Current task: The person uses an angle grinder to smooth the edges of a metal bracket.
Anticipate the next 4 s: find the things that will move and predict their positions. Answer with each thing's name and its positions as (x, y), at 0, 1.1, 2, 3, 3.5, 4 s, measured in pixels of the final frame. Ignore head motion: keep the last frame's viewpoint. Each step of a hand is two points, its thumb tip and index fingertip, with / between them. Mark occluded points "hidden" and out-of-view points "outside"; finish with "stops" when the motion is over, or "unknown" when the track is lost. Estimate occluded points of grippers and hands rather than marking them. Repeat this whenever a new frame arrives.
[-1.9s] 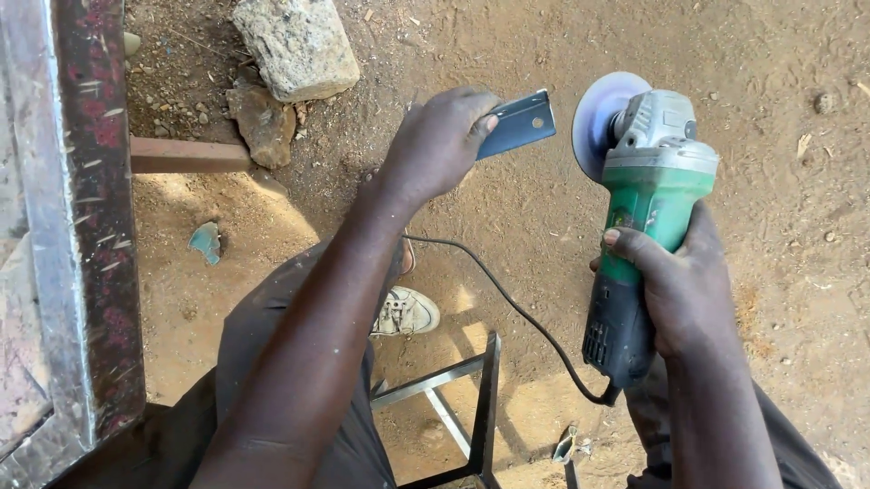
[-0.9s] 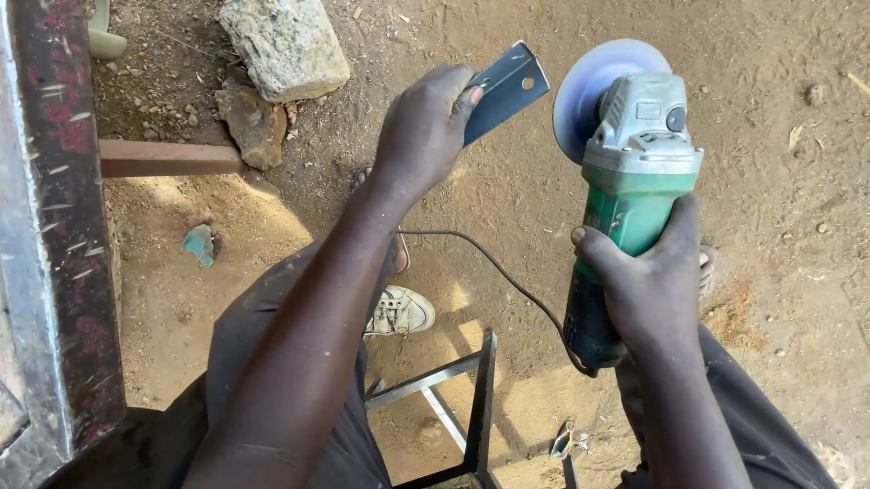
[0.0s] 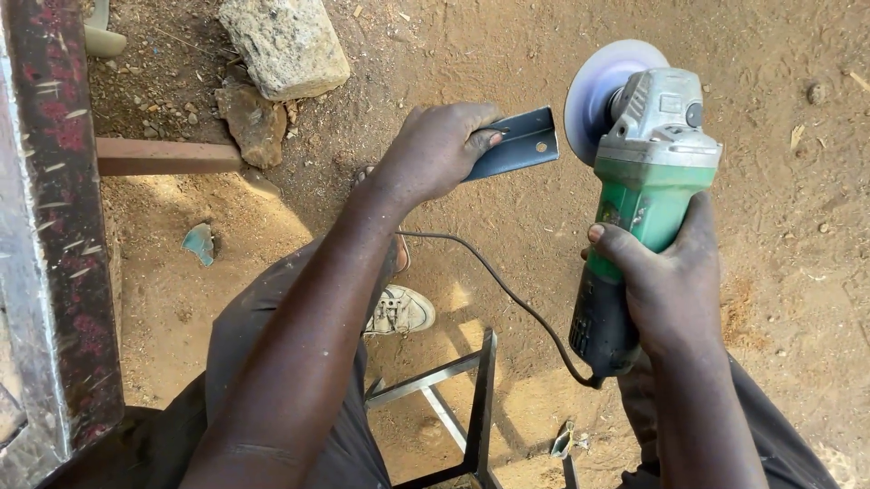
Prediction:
green angle grinder: (639, 206) (630, 205) (628, 210) outside outside outside
metal angle bracket: (503, 147) (502, 157) (497, 140) outside outside outside
metal angle bracket: hidden hidden hidden (81, 458) (81, 458) (126, 214)
left hand: (497, 137)/(494, 146) (502, 150)/(484, 162) (497, 135)/(480, 150) outside (332, 401)/(245, 314) (148, 141)/(132, 124)
right hand: (603, 233)/(645, 196) (587, 236)/(644, 211) (592, 229)/(642, 208) outside unknown

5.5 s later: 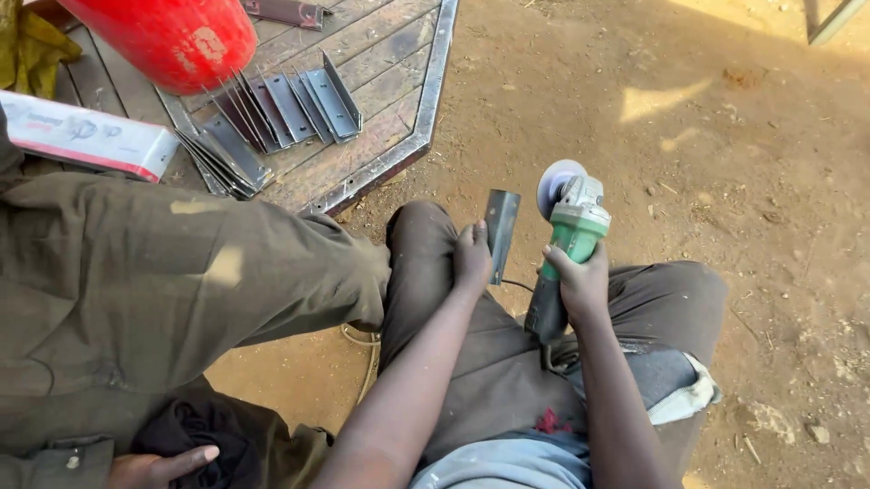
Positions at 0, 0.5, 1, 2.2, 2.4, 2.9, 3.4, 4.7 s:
green angle grinder: (567, 251) hidden hidden (576, 294) (584, 292) (580, 290) (590, 284) (592, 294)
metal angle bracket: (499, 236) (479, 227) (510, 235) (514, 270) (515, 270) (515, 262) (516, 251) (509, 245)
left hand: (478, 223)/(480, 229) (461, 216)/(475, 224) (490, 219)/(504, 233) (498, 249)/(507, 271) (497, 251)/(507, 273) (496, 244)/(514, 260) (503, 250)/(509, 260) (486, 242)/(493, 253)
right hand: (542, 248)/(571, 241) (846, 234)/outside unknown

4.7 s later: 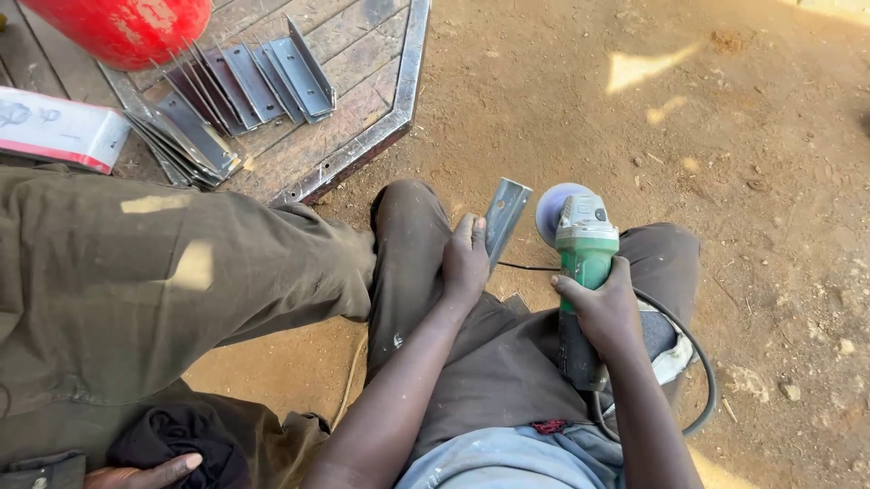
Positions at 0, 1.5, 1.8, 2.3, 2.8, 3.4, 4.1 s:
green angle grinder: (585, 276) (613, 281) (600, 291) (568, 278) (567, 271) (572, 276) (571, 279)
metal angle bracket: (500, 227) (490, 213) (506, 224) (491, 226) (489, 226) (490, 231) (494, 234)
left hand: (475, 223)/(482, 234) (464, 189)/(472, 193) (489, 193)/(494, 222) (480, 196)/(488, 219) (486, 190)/(494, 217) (487, 197)/(490, 225) (486, 203)/(487, 229)
right hand: (554, 273)/(598, 261) (609, 285)/(588, 263) (615, 286)/(563, 270) (579, 276)/(539, 272) (577, 266)/(544, 270) (578, 276)/(546, 272) (575, 277)/(550, 280)

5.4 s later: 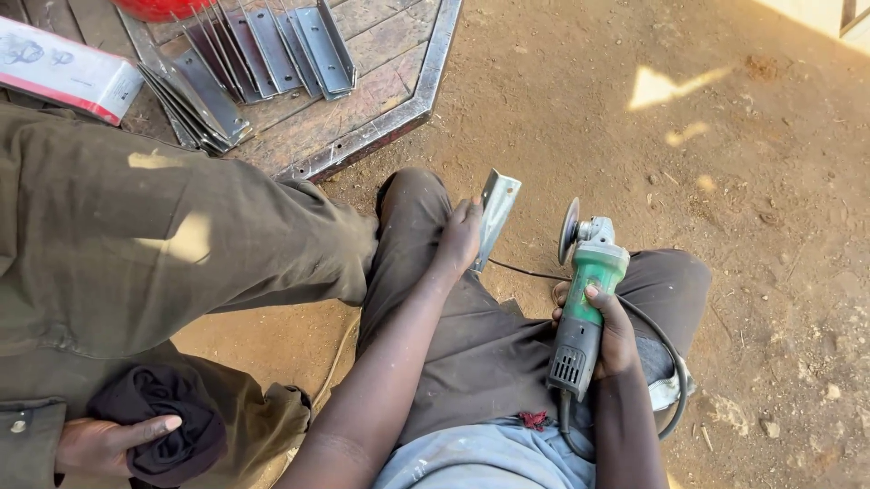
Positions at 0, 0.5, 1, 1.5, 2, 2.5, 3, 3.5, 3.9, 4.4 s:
green angle grinder: (589, 295) (605, 270) (599, 279) (573, 297) (565, 293) (567, 295) (568, 296) (562, 297) (577, 292) (558, 277)
metal angle bracket: (493, 220) (505, 240) (505, 234) (506, 232) (502, 231) (505, 232) (509, 240) (501, 240) (495, 227) (500, 234)
left hand: (475, 199)/(481, 205) (516, 223)/(519, 223) (487, 201)/(490, 236) (491, 209)/(495, 229) (493, 209)/(495, 224) (494, 211)/(496, 223) (498, 219)/(501, 230) (491, 211)/(497, 229) (484, 199)/(487, 216) (497, 214)/(491, 228)
right hand: (583, 290)/(575, 287) (580, 273)/(600, 262) (576, 274)/(596, 269) (581, 295)/(551, 287) (569, 290)/(543, 284) (572, 289)/(545, 283) (573, 293)/(549, 287) (559, 296)/(556, 293) (569, 292)/(575, 285) (534, 275)/(574, 269)

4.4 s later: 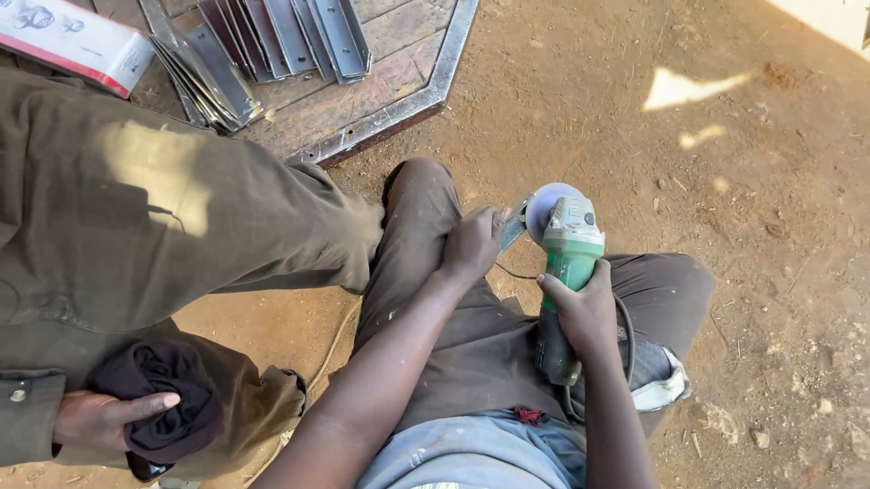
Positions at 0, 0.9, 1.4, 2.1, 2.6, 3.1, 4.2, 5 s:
green angle grinder: (567, 276) (580, 275) (600, 275) (644, 268) (675, 282) (637, 280) (633, 290) (624, 294)
metal angle bracket: (510, 230) (504, 229) (516, 237) (524, 216) (534, 198) (533, 214) (522, 236) (494, 193)
left hand: (508, 209)/(501, 223) (490, 201)/(494, 222) (510, 228)/(514, 224) (538, 204)/(528, 221) (523, 210)/(532, 188) (520, 219)/(530, 206) (514, 235)/(525, 224) (502, 172)/(507, 173)
right hand: (543, 273)/(583, 269) (557, 271)/(597, 271) (576, 272)/(614, 272) (613, 285)/(669, 260) (634, 285)/(667, 274) (597, 285)/(620, 274) (600, 297)/(619, 285) (613, 290)/(619, 283)

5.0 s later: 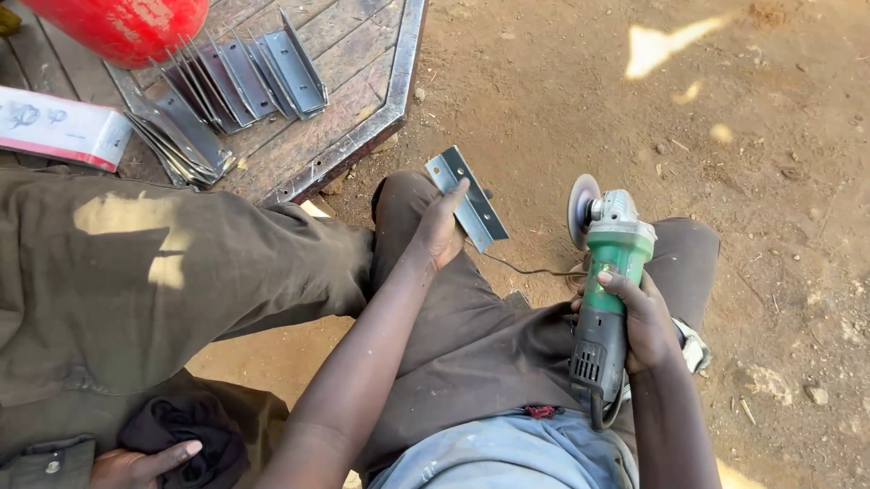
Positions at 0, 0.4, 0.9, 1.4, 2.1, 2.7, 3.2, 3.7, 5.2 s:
green angle grinder: (610, 278) (606, 282) (590, 285) (591, 288) (577, 284) (567, 283) (569, 281) stops
metal angle bracket: (468, 200) (462, 189) (437, 287) (443, 232) (490, 234) (493, 244) (492, 239) (496, 239) (499, 240)
left hand: (470, 178)/(478, 178) (461, 185)/(455, 206) (412, 283)/(431, 280) (433, 244)/(438, 219) (470, 210)/(484, 222) (484, 214)/(492, 236) (476, 212)/(487, 235) (476, 213)/(489, 230) (491, 231)/(499, 237)
right hand: (597, 277)/(606, 268) (591, 281)/(601, 273) (574, 283)/(585, 276) (582, 287)/(584, 277) (551, 290)/(584, 279) (546, 288)/(581, 278) (541, 286)/(583, 273) (556, 283)/(592, 270) (550, 287)/(592, 273)

